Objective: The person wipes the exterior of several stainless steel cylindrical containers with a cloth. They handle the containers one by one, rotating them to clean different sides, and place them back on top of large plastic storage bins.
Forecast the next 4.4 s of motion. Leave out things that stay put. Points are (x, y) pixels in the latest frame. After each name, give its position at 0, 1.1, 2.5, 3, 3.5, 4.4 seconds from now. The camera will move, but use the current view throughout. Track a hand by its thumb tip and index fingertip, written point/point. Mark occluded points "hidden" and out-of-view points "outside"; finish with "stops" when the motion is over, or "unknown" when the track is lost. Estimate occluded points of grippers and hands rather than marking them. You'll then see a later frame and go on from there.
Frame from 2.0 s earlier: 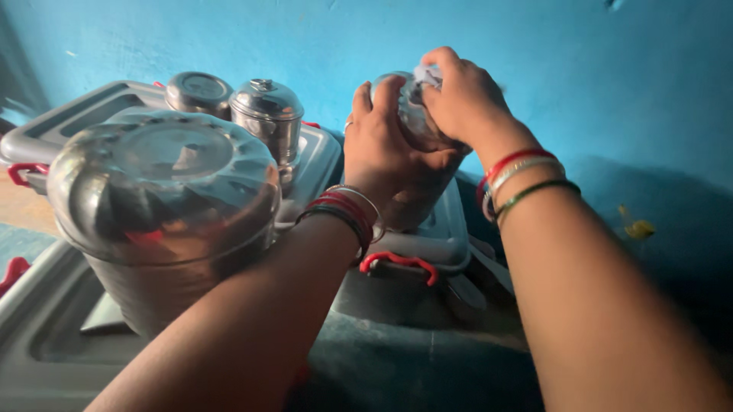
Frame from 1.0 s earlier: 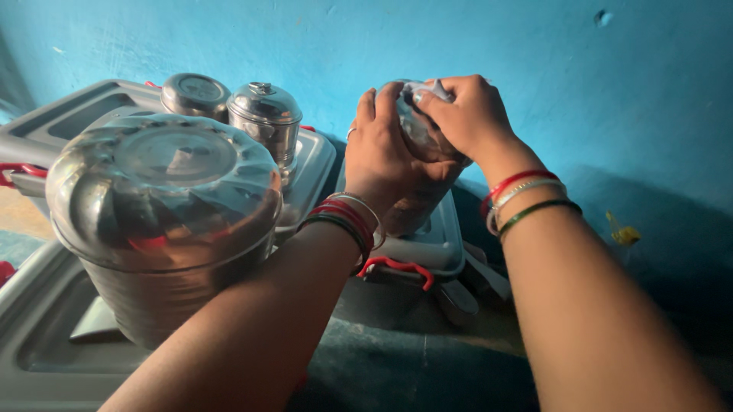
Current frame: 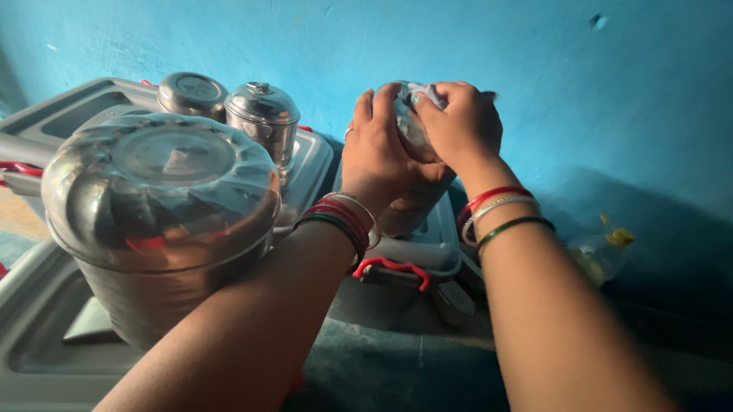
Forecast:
grey cloth: (428, 95) (433, 94) (438, 99) (432, 101) (446, 89) (419, 237)
right hand: (417, 96)/(428, 99) (422, 94)/(432, 96) (434, 107)/(433, 96) (435, 112)/(419, 98) (443, 98)/(443, 98) (437, 216)/(442, 220)

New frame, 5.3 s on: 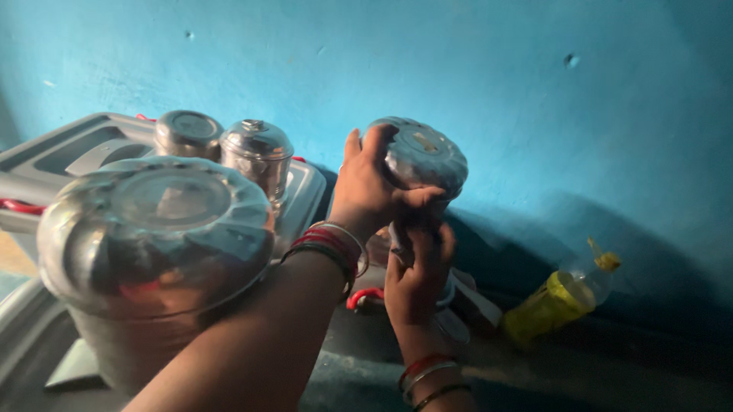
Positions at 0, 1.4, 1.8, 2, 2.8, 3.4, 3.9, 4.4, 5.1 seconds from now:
grey cloth: (403, 240) (401, 245) (399, 246) (387, 244) (394, 243) (396, 280) (456, 237) (445, 153) (426, 141)
right hand: (396, 245)/(415, 219) (384, 269)/(382, 232) (383, 271)/(381, 233) (374, 272)/(368, 239) (380, 275)/(375, 238) (399, 297)/(395, 271) (442, 241)/(450, 230) (439, 153)/(447, 151) (416, 140)/(426, 141)

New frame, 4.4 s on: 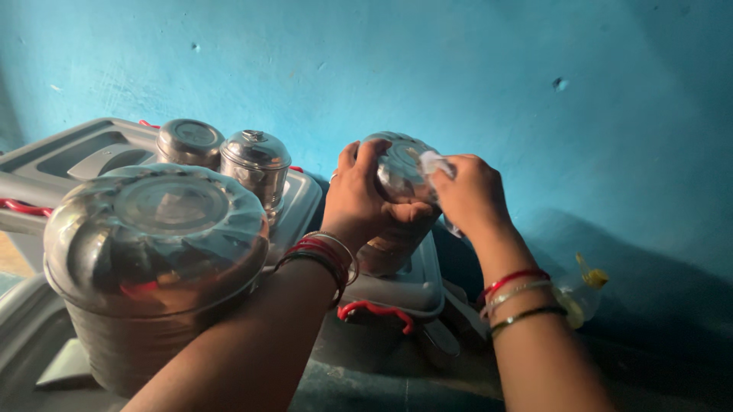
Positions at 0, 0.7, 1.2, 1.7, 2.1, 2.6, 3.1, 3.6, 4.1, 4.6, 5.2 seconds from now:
grey cloth: (436, 167) (418, 156) (397, 141) (399, 143) (400, 155) (407, 161) (410, 162) (411, 160) (412, 144) (411, 141) (445, 168)
left hand: (429, 211)/(383, 141) (427, 212)/(381, 139) (426, 210)/(376, 133) (427, 210)/(369, 125) (417, 206)/(367, 127) (423, 210)/(372, 135) stops
right hand: (431, 167)/(438, 166) (408, 154)/(419, 156) (389, 143)/(397, 144) (391, 140)/(398, 143) (406, 151)/(399, 140) (412, 157)/(403, 154) (415, 154)/(405, 150) (411, 156)/(402, 153) (416, 147)/(408, 140) (411, 144)/(407, 139) (451, 151)/(450, 151)

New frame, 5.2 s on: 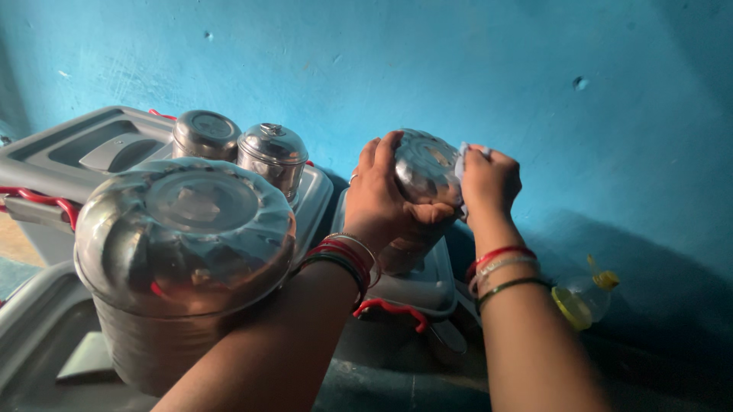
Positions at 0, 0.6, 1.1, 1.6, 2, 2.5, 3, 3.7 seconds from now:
grey cloth: (463, 166) (472, 256) (472, 293) (435, 315) (400, 329) (504, 355) (657, 376) (492, 296)
left hand: (447, 213)/(394, 132) (463, 211)/(384, 134) outside outside outside (177, 321)/(189, 251) (417, 281)/(408, 233) (397, 302)/(385, 267)
right hand: (470, 149)/(468, 149) (487, 222)/(472, 231) (483, 248)/(467, 256) (435, 275)/(418, 273) (376, 285)/(365, 287) (477, 305)/(466, 288) (629, 323)/(599, 294) (479, 260)/(451, 239)

